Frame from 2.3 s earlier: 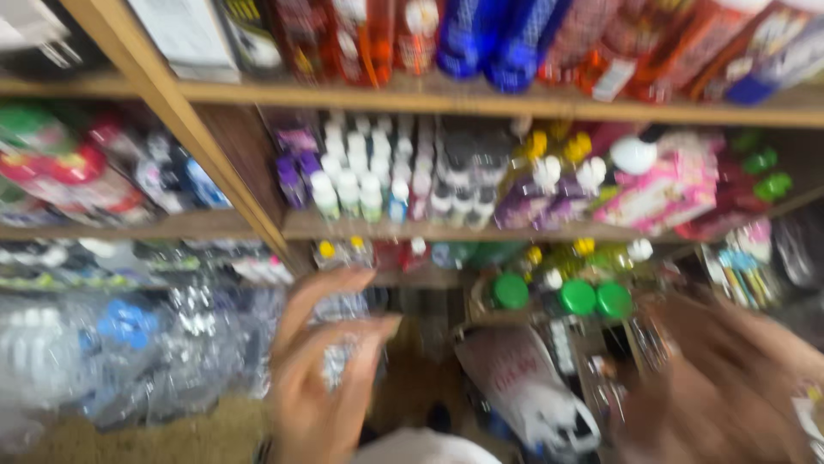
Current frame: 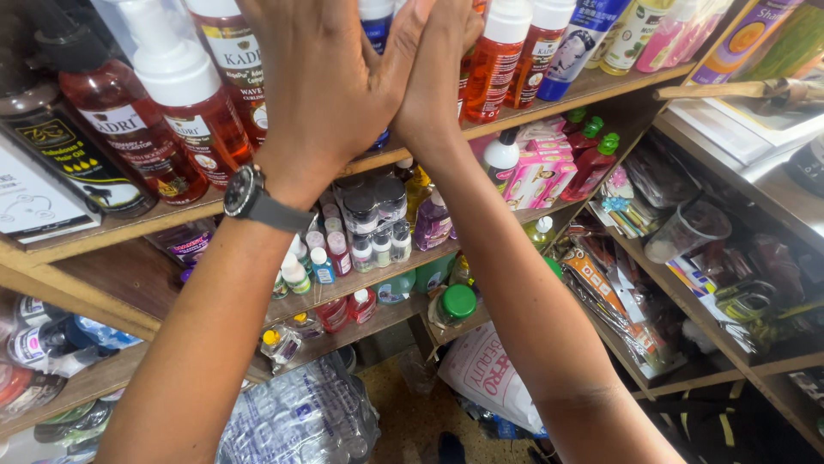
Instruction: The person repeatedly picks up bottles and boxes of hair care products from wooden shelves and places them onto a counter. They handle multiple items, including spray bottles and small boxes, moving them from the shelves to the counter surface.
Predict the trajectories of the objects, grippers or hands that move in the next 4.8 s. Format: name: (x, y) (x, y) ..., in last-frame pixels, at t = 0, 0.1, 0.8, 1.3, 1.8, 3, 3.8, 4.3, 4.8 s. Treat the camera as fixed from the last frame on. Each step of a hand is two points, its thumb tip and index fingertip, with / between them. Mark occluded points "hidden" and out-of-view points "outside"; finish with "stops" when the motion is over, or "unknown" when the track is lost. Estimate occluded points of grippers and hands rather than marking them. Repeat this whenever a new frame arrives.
blue foam pump bottle: (382, 58) (386, 52) (268, 75) hidden hidden hidden hidden hidden hidden
right hand: (381, 34)/outside (390, 36)/outside (246, 95)/outside unknown

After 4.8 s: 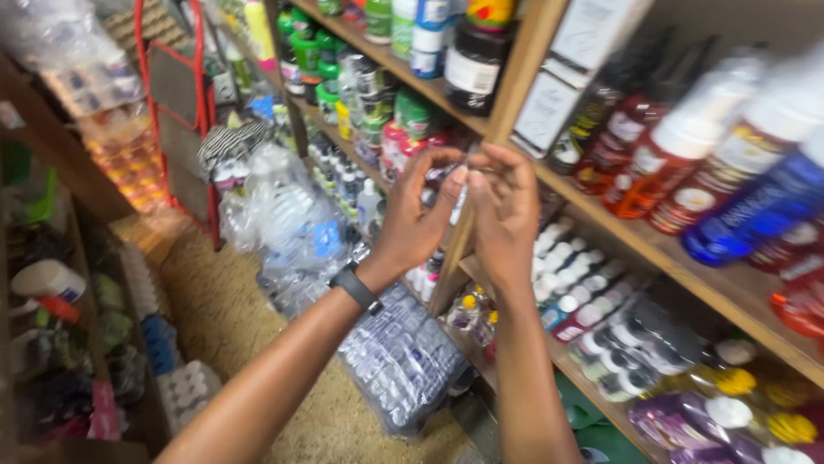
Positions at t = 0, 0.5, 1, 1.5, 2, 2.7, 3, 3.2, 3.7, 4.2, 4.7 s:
orange foam pump bottle: outside outside outside outside outside (735, 201) (193, 128) outside outside outside hidden
left hand: (461, 174)/(457, 156) (701, 241)/(692, 205) outside outside outside (722, 225)/(654, 123) (245, 120)/(170, 73) (44, 166)/outside outside outside outside
right hand: (474, 179)/(488, 149) (788, 242)/outside outside outside outside outside (271, 207)/(258, 113) (83, 258)/(61, 160) outside outside (118, 179)/(111, 133)

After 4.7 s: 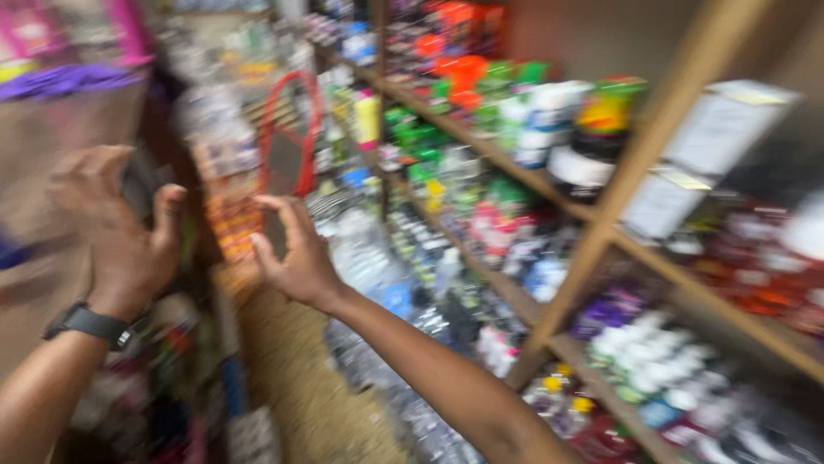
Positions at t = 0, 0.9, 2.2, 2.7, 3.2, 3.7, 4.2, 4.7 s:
small white box: (724, 131) (679, 126) (493, 70) outside outside outside outside outside
left hand: (179, 187)/(127, 152) (694, 181)/(672, 131) (475, 132)/(428, 59) (22, 262)/outside outside outside (196, 199)/(156, 163) (592, 228)/(571, 196)
right hand: (254, 236)/(258, 199) (660, 110)/(711, 72) (461, 74)/(491, 15) (12, 262)/(35, 201) outside outside (217, 247)/(211, 218) (617, 153)/(646, 119)

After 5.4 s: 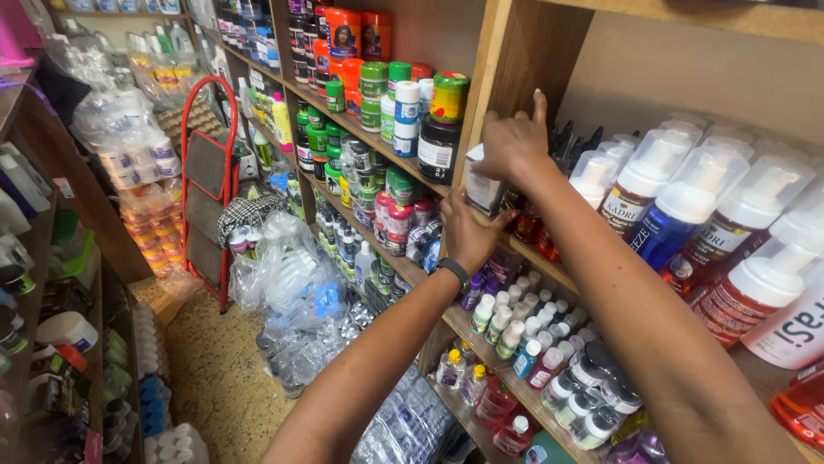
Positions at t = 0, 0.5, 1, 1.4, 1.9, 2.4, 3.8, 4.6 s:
small white box: (485, 182) (429, 174) (91, 206) outside outside outside outside outside
left hand: (515, 215)/(460, 185) (458, 194)/(418, 176) (151, 219)/(98, 184) outside outside outside outside outside
right hand: (475, 173)/(497, 136) (419, 173)/(444, 128) (97, 204)/(123, 156) outside outside outside outside outside

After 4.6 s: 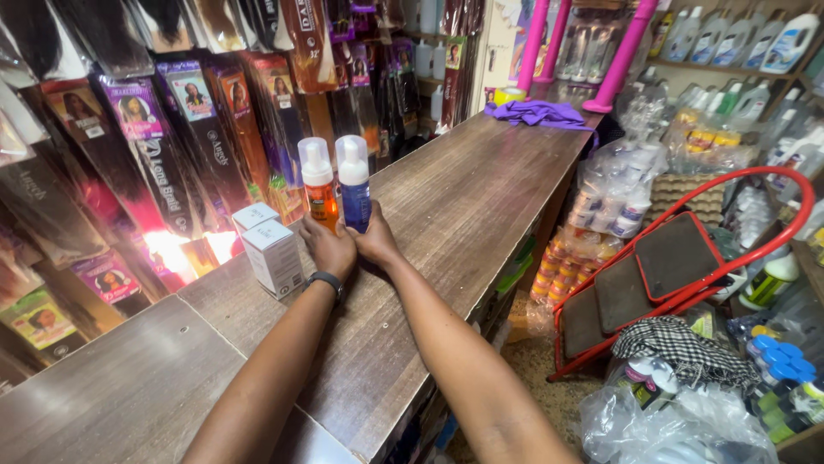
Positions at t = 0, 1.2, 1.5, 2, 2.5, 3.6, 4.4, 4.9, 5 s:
blue foam pump bottle: (355, 191) hidden hidden hidden hidden (368, 173) stops
orange foam pump bottle: (321, 193) hidden hidden hidden hidden (332, 179) stops
black nozzle-cap hair oil bottle: hidden hidden hidden hidden hidden (333, 289) (347, 213) (347, 212) (350, 238)
red nozzle-cap hair oil bottle: hidden hidden hidden hidden hidden (418, 305) (385, 217) (376, 213) (379, 213)

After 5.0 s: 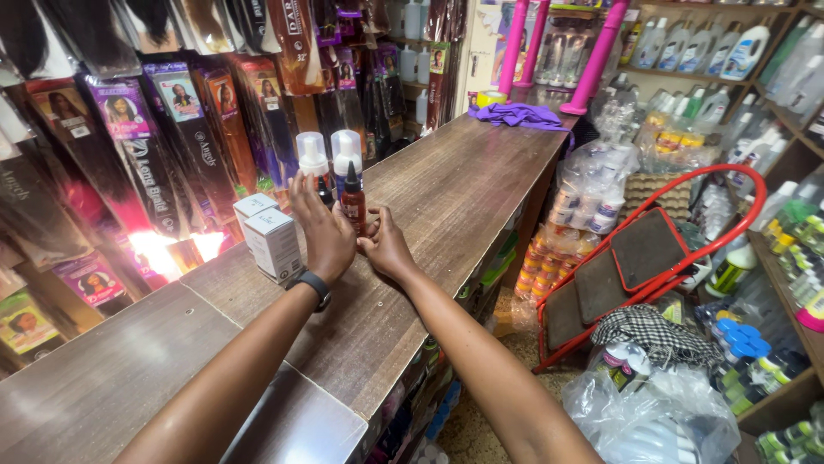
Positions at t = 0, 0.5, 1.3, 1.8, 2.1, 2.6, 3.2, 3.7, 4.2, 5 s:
dark nozzle-cap hair oil bottle: hidden hidden hidden hidden hidden hidden hidden hidden outside (339, 271)
left hand: (338, 209)/(311, 172) (431, 218)/(427, 188) outside unknown
right hand: (359, 239)/(370, 209) (414, 248)/(430, 219) outside unknown

